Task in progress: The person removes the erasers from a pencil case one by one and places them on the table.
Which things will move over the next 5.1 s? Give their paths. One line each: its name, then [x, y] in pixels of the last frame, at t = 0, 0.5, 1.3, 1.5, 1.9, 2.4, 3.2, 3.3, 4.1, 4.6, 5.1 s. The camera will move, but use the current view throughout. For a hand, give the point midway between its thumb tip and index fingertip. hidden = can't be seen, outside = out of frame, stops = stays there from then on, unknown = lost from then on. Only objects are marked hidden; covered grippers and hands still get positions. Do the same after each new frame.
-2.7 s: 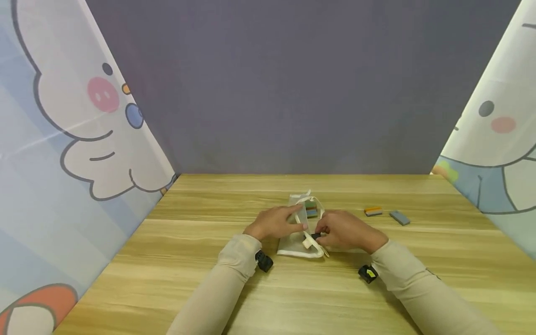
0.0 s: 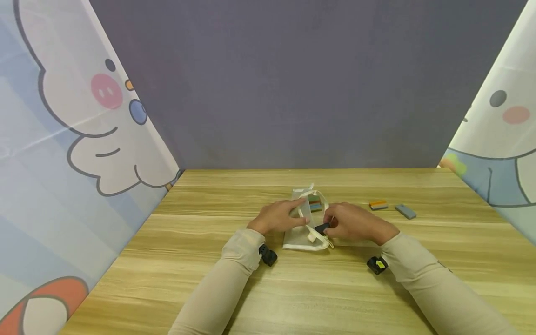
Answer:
black eraser: [322, 228] [327, 222] [334, 209] [335, 207] [337, 205] [341, 202] [361, 196] [363, 197] [389, 198] [397, 195] [401, 197]
right hand: [327, 233] [334, 227] [341, 213] [340, 211] [343, 209] [348, 206] [370, 202] [372, 202] [400, 205] [411, 198] [416, 201]

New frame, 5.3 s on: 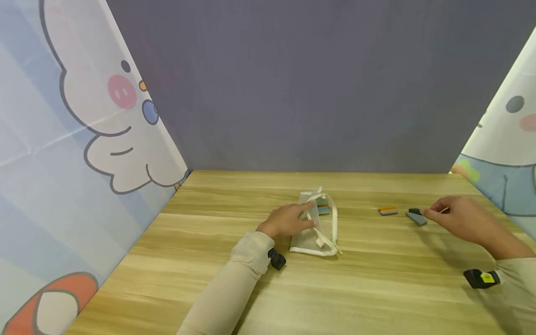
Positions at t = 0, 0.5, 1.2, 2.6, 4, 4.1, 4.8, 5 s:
black eraser: [415, 211] [412, 217] [410, 224] [406, 225] stops
right hand: [433, 217] [429, 223] [425, 227] [420, 234] [421, 236] stops

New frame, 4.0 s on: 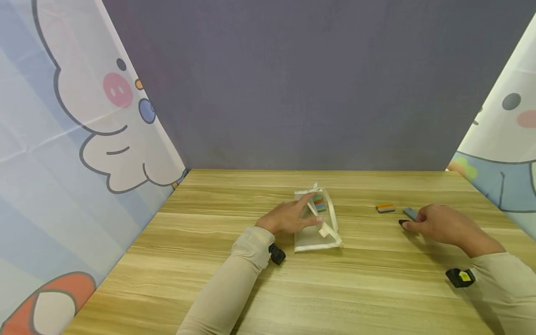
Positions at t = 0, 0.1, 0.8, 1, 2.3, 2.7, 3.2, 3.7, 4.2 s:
white mesh pencil case: [317, 222] [315, 223] [314, 227] [315, 227] [313, 231] stops
left hand: [321, 207] [321, 208] [321, 209] [321, 210] [319, 216] [321, 217] [323, 216] [324, 218] [321, 220]
right hand: [418, 233] [417, 234] [417, 235] [417, 235] [415, 228] [410, 225] [399, 219] [380, 216] [367, 218]

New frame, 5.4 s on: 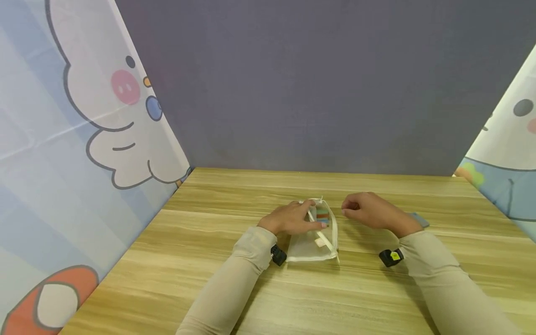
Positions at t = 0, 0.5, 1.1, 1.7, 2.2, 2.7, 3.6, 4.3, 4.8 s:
right hand: [345, 215] [333, 215] [328, 215] [329, 215] [329, 216] [329, 220] [330, 220] [334, 215] [339, 211]

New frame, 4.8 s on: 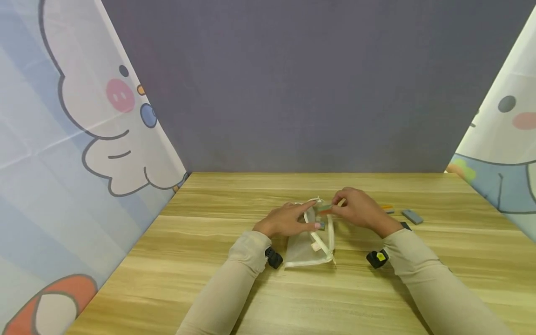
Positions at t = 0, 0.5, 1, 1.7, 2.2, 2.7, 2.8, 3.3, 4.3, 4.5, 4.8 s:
green and orange eraser: [325, 209] [331, 208] [338, 210] [355, 204] [361, 199] [368, 197] [370, 196] [376, 198] [384, 214] [383, 217] [381, 219]
right hand: [334, 210] [340, 209] [348, 211] [364, 204] [370, 198] [377, 195] [379, 194] [384, 194] [391, 208] [390, 210] [388, 214]

